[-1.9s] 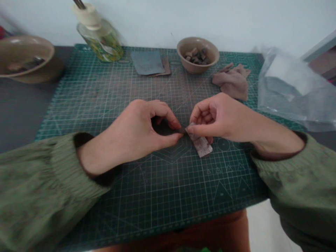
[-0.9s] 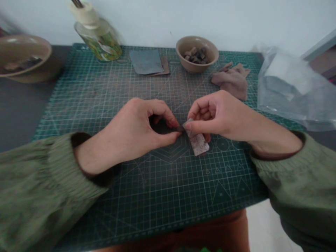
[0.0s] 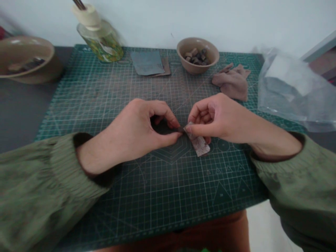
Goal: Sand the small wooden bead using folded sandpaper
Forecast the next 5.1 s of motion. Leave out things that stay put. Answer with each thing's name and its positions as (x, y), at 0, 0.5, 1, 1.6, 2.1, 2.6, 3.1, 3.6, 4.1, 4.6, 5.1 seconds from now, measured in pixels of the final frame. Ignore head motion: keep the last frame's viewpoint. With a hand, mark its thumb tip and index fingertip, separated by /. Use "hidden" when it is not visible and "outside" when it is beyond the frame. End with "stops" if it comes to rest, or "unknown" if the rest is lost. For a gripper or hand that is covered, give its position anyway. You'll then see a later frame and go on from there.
folded piece of sandpaper: (198, 141) (196, 139) (198, 137) (197, 138) (196, 139) (194, 136) (194, 135) (196, 139) (194, 137) (197, 140) (193, 141)
left hand: (178, 134)/(177, 132) (177, 133)/(176, 132) (178, 133)/(177, 132) (179, 134)/(178, 131) (181, 133)/(181, 135) (181, 134)/(178, 137) (180, 134)/(177, 136) (181, 134)/(177, 137) (180, 135)/(176, 138) (178, 136)/(173, 137) (177, 136)/(170, 138)
right hand: (184, 135)/(191, 132) (184, 135)/(191, 131) (186, 133)/(193, 128) (181, 132)/(190, 134) (184, 134)/(190, 134) (181, 132)/(190, 131) (179, 132)/(190, 128) (178, 132)/(190, 129) (178, 134)/(189, 128) (180, 136)/(189, 130) (175, 136)/(186, 129)

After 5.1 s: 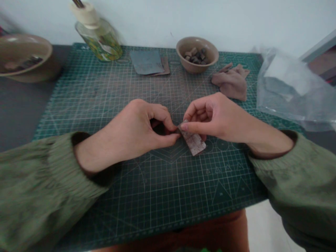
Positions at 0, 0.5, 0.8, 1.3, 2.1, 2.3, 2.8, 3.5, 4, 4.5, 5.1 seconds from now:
folded piece of sandpaper: (193, 140) (191, 137) (192, 139) (193, 140) (190, 137) (190, 135) (191, 139) (192, 136) (194, 125) (197, 116) (199, 125)
left hand: (177, 135)/(170, 137) (177, 135)/(171, 138) (177, 135)/(170, 138) (177, 136)/(171, 137) (177, 136)/(171, 137) (177, 135)/(171, 137) (178, 136)/(171, 138) (178, 136)/(172, 138) (178, 136)/(172, 138) (182, 134)/(183, 131) (180, 134)/(183, 130)
right hand: (175, 135)/(186, 128) (175, 133)/(186, 126) (176, 135)/(185, 128) (176, 134)/(186, 128) (175, 133)/(185, 126) (176, 133)/(185, 126) (176, 134)/(185, 127) (176, 129)/(187, 123) (177, 120)/(191, 116) (182, 106)/(196, 105) (182, 115)/(194, 112)

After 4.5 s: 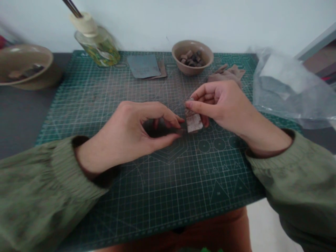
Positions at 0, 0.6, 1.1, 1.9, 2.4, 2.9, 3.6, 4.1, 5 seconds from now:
folded piece of sandpaper: (193, 118) (195, 127) (194, 138) (193, 137) (188, 139) (188, 139) (188, 140) (191, 144) (192, 140)
left hand: (179, 135)/(180, 132) (177, 136)/(180, 132) (176, 134)/(181, 134) (177, 135)/(179, 134) (176, 135)/(176, 136) stops
right hand: (178, 109)/(192, 107) (177, 118)/(189, 114) (179, 134)/(186, 128) (178, 133)/(189, 129) (175, 138)/(186, 131) (175, 137)/(186, 131) (174, 138)/(186, 131) (176, 138)/(186, 132) (178, 137)/(188, 131)

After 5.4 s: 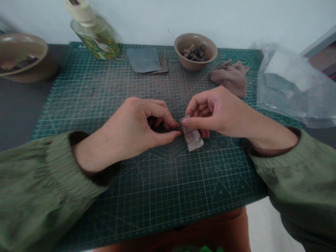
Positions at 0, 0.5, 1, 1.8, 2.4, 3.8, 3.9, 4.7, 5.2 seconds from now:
folded piece of sandpaper: (192, 134) (195, 137) (194, 134) (198, 128) (197, 128) (191, 138) (191, 135) (193, 137) (190, 130)
left hand: (178, 133)/(176, 134) (178, 132)/(177, 134) (180, 134)/(177, 135) (181, 130)/(180, 124) (182, 131)/(184, 129) (179, 130)/(178, 128) stops
right hand: (178, 133)/(188, 127) (180, 133)/(190, 127) (180, 133)/(191, 127) (182, 122)/(193, 115) (182, 122)/(193, 115) (177, 131)/(186, 125) (177, 132)/(186, 125) (178, 132)/(188, 125) (176, 128)/(187, 121)

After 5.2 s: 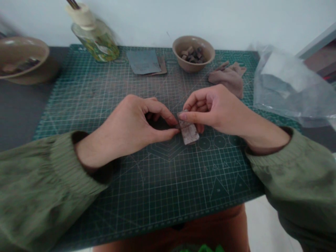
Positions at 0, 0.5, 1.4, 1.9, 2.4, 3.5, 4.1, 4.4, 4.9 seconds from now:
left hand: (178, 130)/(177, 129) (177, 131)/(177, 129) (176, 132)/(175, 129) (174, 131)/(172, 130) (174, 131)/(173, 130) (175, 132)/(171, 131) stops

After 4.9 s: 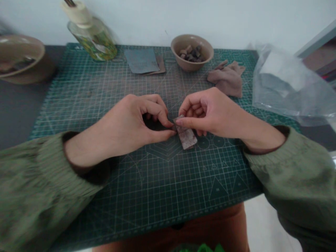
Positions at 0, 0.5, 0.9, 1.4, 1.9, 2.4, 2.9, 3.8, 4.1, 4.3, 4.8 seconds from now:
small dark wooden bead: (174, 129) (174, 129) (174, 128) (174, 128) (176, 128) (177, 128) (177, 131) (176, 128) (175, 128) (176, 127) (179, 124)
folded piece of sandpaper: (186, 134) (185, 132) (185, 134) (184, 132) (190, 118) (191, 117) (192, 119) (190, 133) (190, 132) (191, 132) (190, 127)
left hand: (173, 132)/(168, 133) (173, 132)/(168, 133) (173, 132)/(168, 132) (172, 131)/(168, 132) (175, 133)/(170, 133) (176, 132)/(177, 128) (174, 134)/(180, 131) (175, 132)/(176, 128) (175, 131)/(179, 130) (175, 131)/(178, 129) (176, 127)/(181, 129)
right hand: (172, 132)/(183, 124) (173, 130)/(181, 123) (171, 131)/(182, 124) (172, 128)/(182, 121) (176, 112)/(190, 107) (178, 110)/(192, 106) (177, 113)/(191, 107) (176, 130)/(186, 124) (177, 128)/(187, 122) (177, 128)/(186, 122) (176, 122)/(187, 114)

